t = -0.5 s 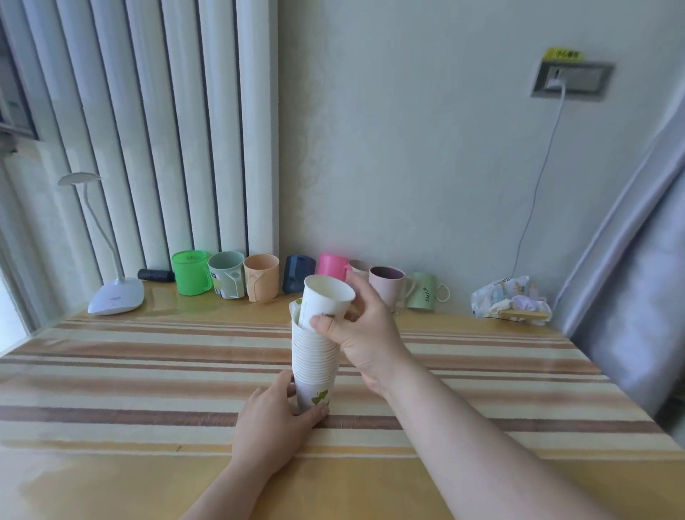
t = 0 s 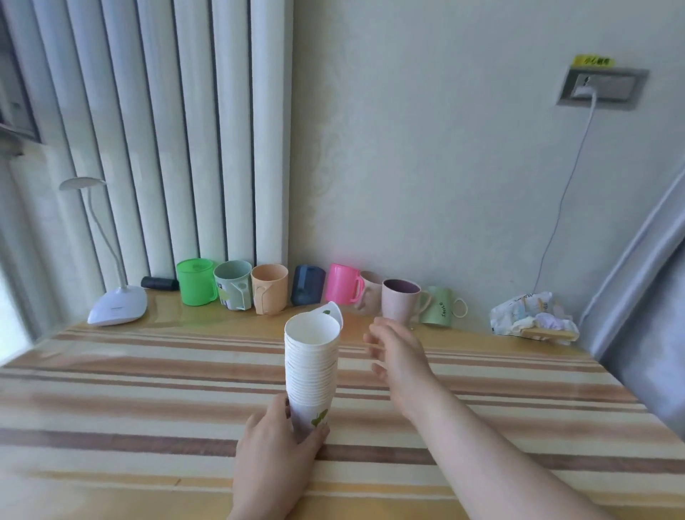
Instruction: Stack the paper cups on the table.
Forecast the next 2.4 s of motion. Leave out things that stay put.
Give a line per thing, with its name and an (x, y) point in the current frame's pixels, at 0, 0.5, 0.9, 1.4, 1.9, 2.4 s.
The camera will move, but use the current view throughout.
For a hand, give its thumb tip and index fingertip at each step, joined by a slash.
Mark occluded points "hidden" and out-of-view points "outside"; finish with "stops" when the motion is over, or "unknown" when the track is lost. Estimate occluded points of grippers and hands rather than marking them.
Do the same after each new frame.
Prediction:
white paper cup with green leaf print: (330, 315) (322, 319) (321, 315) (400, 319) (363, 339) (349, 357)
stack of white paper cups: (311, 375) (280, 359) (281, 360) (314, 384) (343, 410) (346, 415)
left hand: (327, 422)/(302, 406) (296, 405)/(271, 387) (293, 406)/(272, 381) (328, 443)/(306, 402) (342, 431)/(323, 401) (362, 492)/(333, 436)
right hand: (368, 332)/(367, 327) (327, 299)/(361, 305) (306, 307)/(347, 304) (402, 312)/(401, 307) (345, 355)/(377, 286) (389, 474)/(411, 409)

